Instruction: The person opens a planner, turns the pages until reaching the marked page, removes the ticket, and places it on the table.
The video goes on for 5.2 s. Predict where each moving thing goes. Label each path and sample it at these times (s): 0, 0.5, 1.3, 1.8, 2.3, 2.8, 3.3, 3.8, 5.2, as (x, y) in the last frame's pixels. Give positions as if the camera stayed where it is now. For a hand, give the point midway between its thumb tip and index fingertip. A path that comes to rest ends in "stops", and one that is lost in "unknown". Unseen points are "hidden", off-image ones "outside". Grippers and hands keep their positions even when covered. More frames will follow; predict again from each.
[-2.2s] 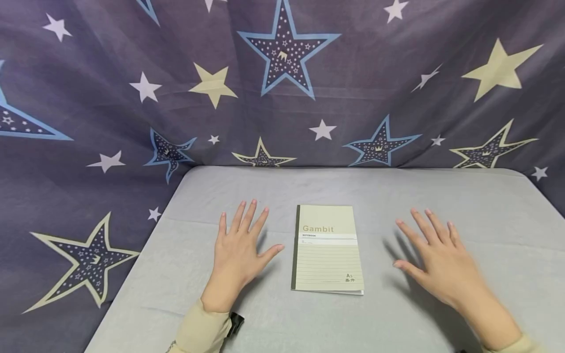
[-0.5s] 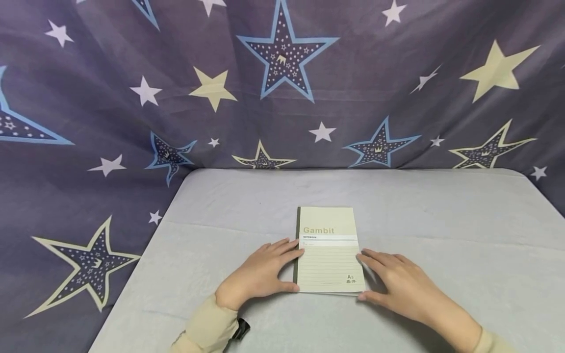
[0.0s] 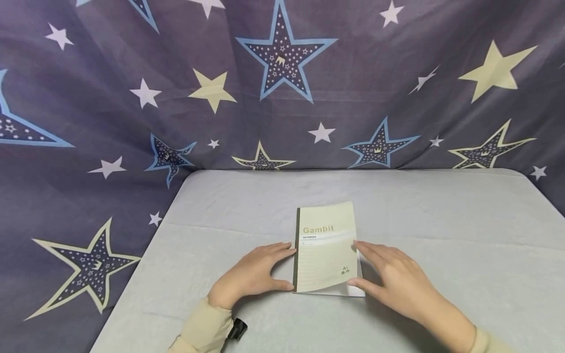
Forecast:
pale green lined notebook: (328, 248) (318, 248) (294, 246) stops
left hand: (288, 266) (255, 233) (241, 235) (243, 250) (240, 260) (238, 263) (238, 263) (228, 259) (235, 264)
right hand: (345, 261) (306, 248) (285, 287) (326, 278) (343, 275) (338, 265) (320, 247) (276, 263) (341, 273)

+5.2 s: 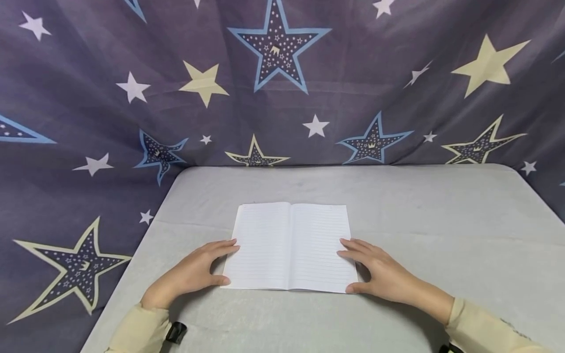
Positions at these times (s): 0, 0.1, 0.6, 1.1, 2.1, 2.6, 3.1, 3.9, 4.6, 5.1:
right hand: (336, 270) (337, 270) (333, 267) (328, 257) (329, 265) (322, 235) (275, 246) (274, 288) (333, 269) (334, 269)

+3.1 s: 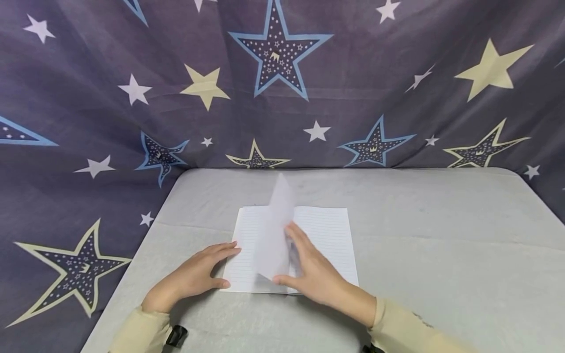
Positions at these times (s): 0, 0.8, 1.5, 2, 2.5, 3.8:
right hand: (275, 250) (273, 292) (333, 273) (334, 274) (330, 253) (271, 285)

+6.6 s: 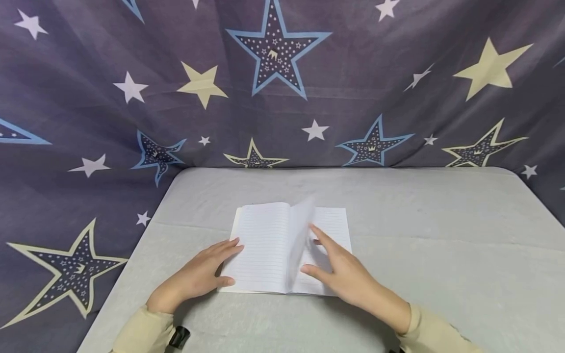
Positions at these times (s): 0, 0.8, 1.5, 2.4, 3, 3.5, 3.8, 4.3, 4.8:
left hand: (233, 261) (217, 252) (234, 264) unknown
right hand: (301, 244) (274, 289) (296, 283) (336, 277) (330, 267) (316, 241) (292, 247) (275, 287) (276, 297)

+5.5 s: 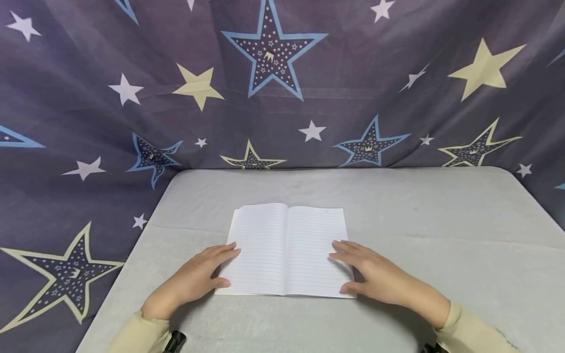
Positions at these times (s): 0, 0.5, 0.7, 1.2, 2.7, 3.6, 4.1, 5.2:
right hand: (329, 272) (335, 274) (333, 272) (327, 257) (269, 300) (315, 275) (337, 276) (331, 270)

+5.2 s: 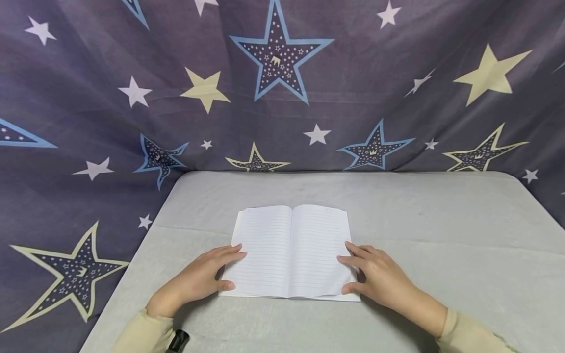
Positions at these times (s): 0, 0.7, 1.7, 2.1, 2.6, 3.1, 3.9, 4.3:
right hand: (335, 273) (318, 249) (327, 267) (320, 248) (294, 249) (280, 295) (294, 296) (321, 279)

